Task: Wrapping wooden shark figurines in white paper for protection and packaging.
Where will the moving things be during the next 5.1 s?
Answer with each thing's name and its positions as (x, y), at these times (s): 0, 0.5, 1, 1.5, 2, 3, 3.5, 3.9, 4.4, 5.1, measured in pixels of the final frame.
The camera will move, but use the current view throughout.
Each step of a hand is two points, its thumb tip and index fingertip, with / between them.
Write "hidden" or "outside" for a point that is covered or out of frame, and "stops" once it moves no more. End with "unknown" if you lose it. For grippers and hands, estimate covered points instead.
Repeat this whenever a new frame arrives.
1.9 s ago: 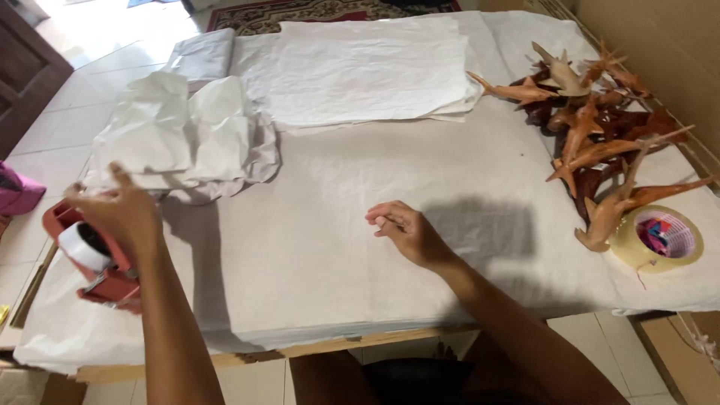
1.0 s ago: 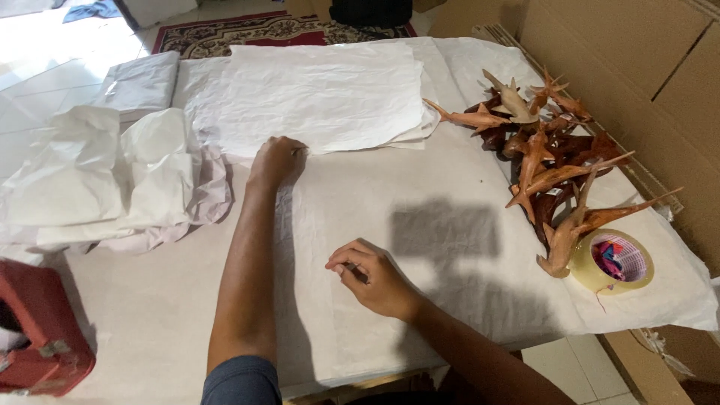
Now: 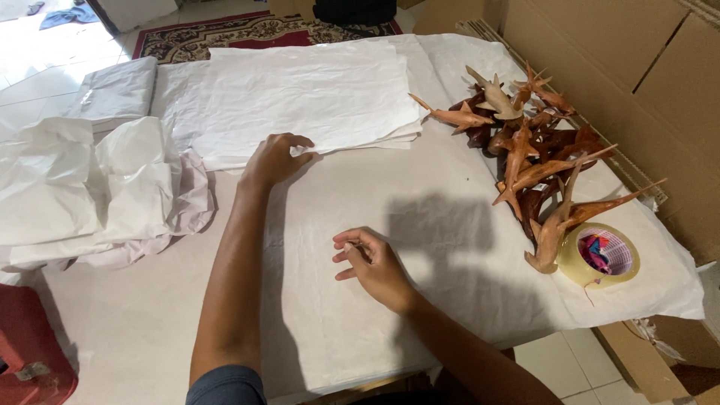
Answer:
white wrapping paper sheet: (306, 99) (307, 100) (313, 85) (301, 206) (339, 265) (348, 266) (341, 266) (341, 264) (344, 267) (338, 265)
left hand: (310, 155)/(312, 148) (322, 160)/(329, 148) (310, 96)/(309, 93) (343, 305)/(360, 293) (382, 366)/(392, 339) (281, 260)/(272, 232) (267, 259)/(258, 234) (324, 280)/(322, 240) (312, 298)/(313, 261) (309, 298)/(310, 257)
right hand: (349, 246)/(336, 240) (349, 246)/(334, 241) (350, 244)/(337, 239) (488, 196)/(455, 195) (467, 229)/(473, 202) (428, 226)/(440, 193) (433, 230)/(440, 203) (361, 279)/(356, 240) (382, 289)/(390, 246) (406, 195)/(417, 169)

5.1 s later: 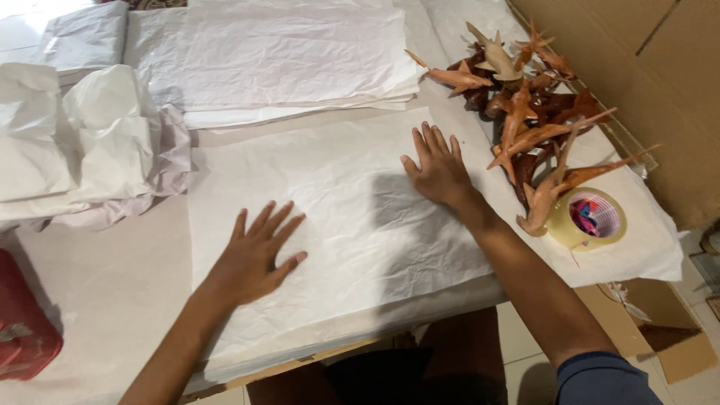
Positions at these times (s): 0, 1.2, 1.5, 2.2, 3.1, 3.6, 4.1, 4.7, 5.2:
light brown wooden shark: (457, 78) (457, 78) (457, 78) (445, 80) (522, 115) (510, 171) (522, 181) stops
left hand: (303, 258)/(304, 218) (273, 193)/(250, 166) (271, 194)/(250, 163) (263, 199)/(241, 165) (266, 197)/(249, 168) (460, 173)/(451, 129) (472, 180)/(481, 168) (466, 171)/(457, 125) (460, 177)/(445, 161)
right hand: (402, 158)/(414, 131) (421, 168)/(415, 151) (442, 97)/(435, 98) (446, 94)/(457, 83) (557, 118)/(542, 117) (554, 174)/(524, 174) (570, 179)/(544, 207) (551, 199)/(552, 175) (561, 207)/(574, 193)

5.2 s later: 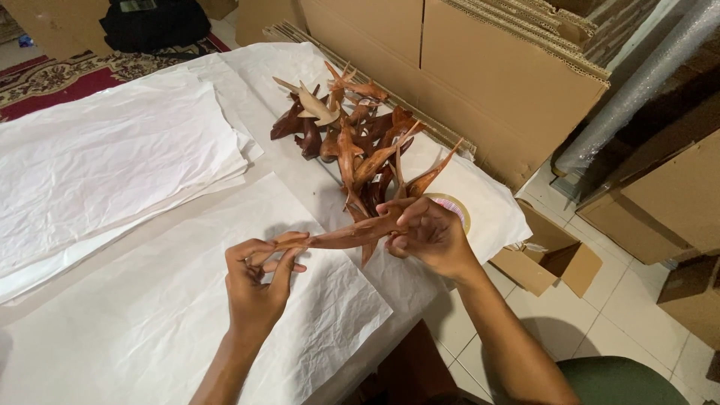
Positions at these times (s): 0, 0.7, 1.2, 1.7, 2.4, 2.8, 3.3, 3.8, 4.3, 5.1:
light brown wooden shark: (351, 235) (355, 239) (351, 240) (351, 225) (291, 185) (296, 185) (297, 185) (302, 184) (314, 186) (323, 183)
orange wooden hammerhead shark: (363, 88) (363, 88) (363, 88) (363, 88) (363, 88) (363, 88) (363, 88) (363, 88) (363, 88) (342, 86)
left hand: (295, 255)/(268, 250) (297, 260)/(274, 268) (287, 256)/(263, 261) (290, 256)/(276, 245) (256, 240)/(240, 245) (267, 237)/(252, 242) (267, 236)/(252, 241) (274, 237)/(260, 241) (284, 239)/(270, 244) (295, 236)/(286, 240)
right hand: (396, 243)/(401, 226) (407, 212)/(409, 208) (404, 240)/(406, 215) (398, 219)/(389, 196) (405, 124)/(382, 114) (398, 119)/(389, 116) (399, 109)/(390, 106) (400, 109)/(386, 105) (399, 110)/(390, 118) (374, 86)/(367, 95)

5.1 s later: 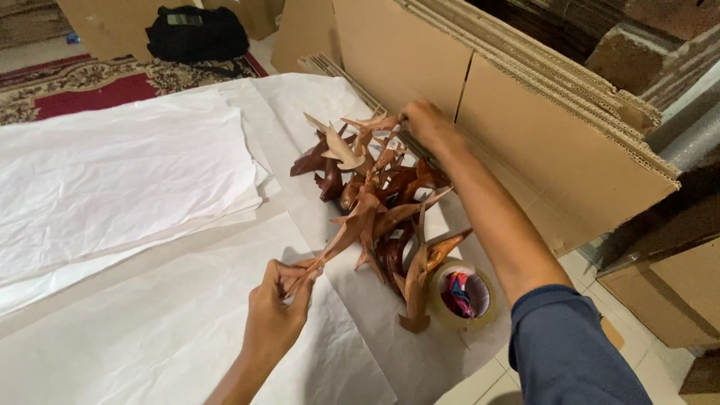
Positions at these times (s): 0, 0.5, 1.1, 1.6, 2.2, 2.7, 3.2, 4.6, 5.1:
light brown wooden shark: (352, 225) (368, 234) (374, 229) (379, 218) (418, 197) (413, 184) stops
orange wooden hammerhead shark: (380, 124) (433, 106) (550, 202) (545, 177) (536, 222) (543, 302) (540, 308) (526, 279) (501, 281)
left hand: (316, 278)/(305, 281) (338, 283)/(325, 287) (342, 284)/(333, 292) (364, 270)/(349, 271) (413, 232)/(402, 226) (410, 225)/(406, 201) (394, 216)/(401, 211) (381, 221)/(377, 200) (381, 214)/(376, 238)
right hand: (412, 127)/(403, 135) (441, 107)/(437, 97) (464, 167)/(474, 158) (469, 161)/(477, 150) (471, 189)/(479, 178) (450, 226)/(453, 224) (434, 265)/(435, 194) (486, 215)/(475, 202) (486, 211)/(471, 214)

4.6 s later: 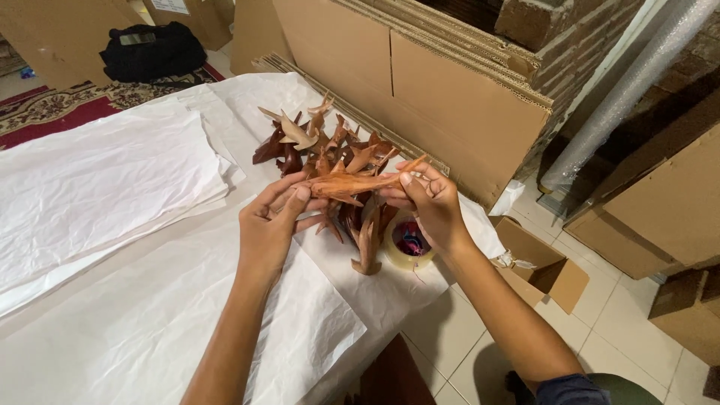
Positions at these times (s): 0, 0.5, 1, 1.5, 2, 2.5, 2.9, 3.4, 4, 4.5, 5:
orange wooden hammerhead shark: (347, 185) (348, 196) (333, 210) (214, 294) (130, 371) (133, 371) (139, 369) (149, 359) (145, 361) stops
left hand: (307, 188)/(305, 173) (305, 182)/(307, 204) (287, 209)/(284, 204) (181, 343)/(167, 310) outside/(80, 384) outside/(81, 386) outside/(82, 384) outside/(100, 375) outside/(96, 374) outside/(92, 379) outside/(89, 377)
right hand: (404, 174)/(396, 166) (412, 173)/(402, 179) (387, 193)/(385, 183) (282, 256)/(271, 254) (209, 317)/(197, 313) (207, 323)/(195, 315) (210, 319)/(201, 309) (215, 315)/(205, 299) (217, 312)/(209, 306) (213, 317)/(203, 299) (211, 319)/(204, 304)

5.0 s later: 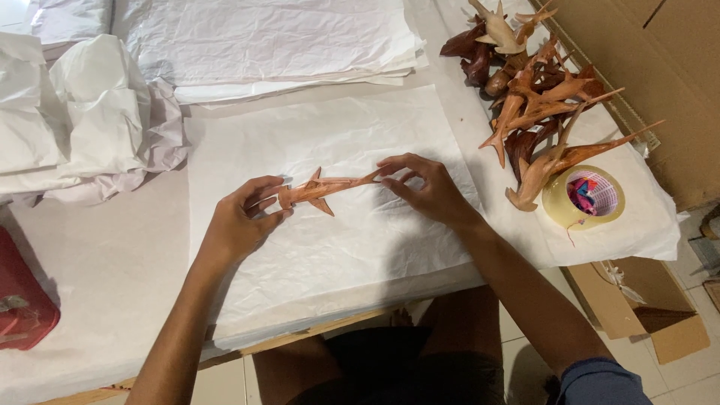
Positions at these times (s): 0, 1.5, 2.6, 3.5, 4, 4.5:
white wrapping paper sheet: (331, 205) (325, 198) (324, 168) stops
left hand: (288, 221)/(282, 180) (339, 285)/(343, 271) (311, 151)/(314, 150) (284, 145)/(283, 138) (333, 208)/(333, 173) (341, 209)/(339, 170)
right hand: (383, 180)/(378, 166) (383, 186)/(373, 163) (342, 197)/(329, 172) (343, 200)/(318, 168) (346, 163)/(333, 157) (310, 119)/(298, 103)

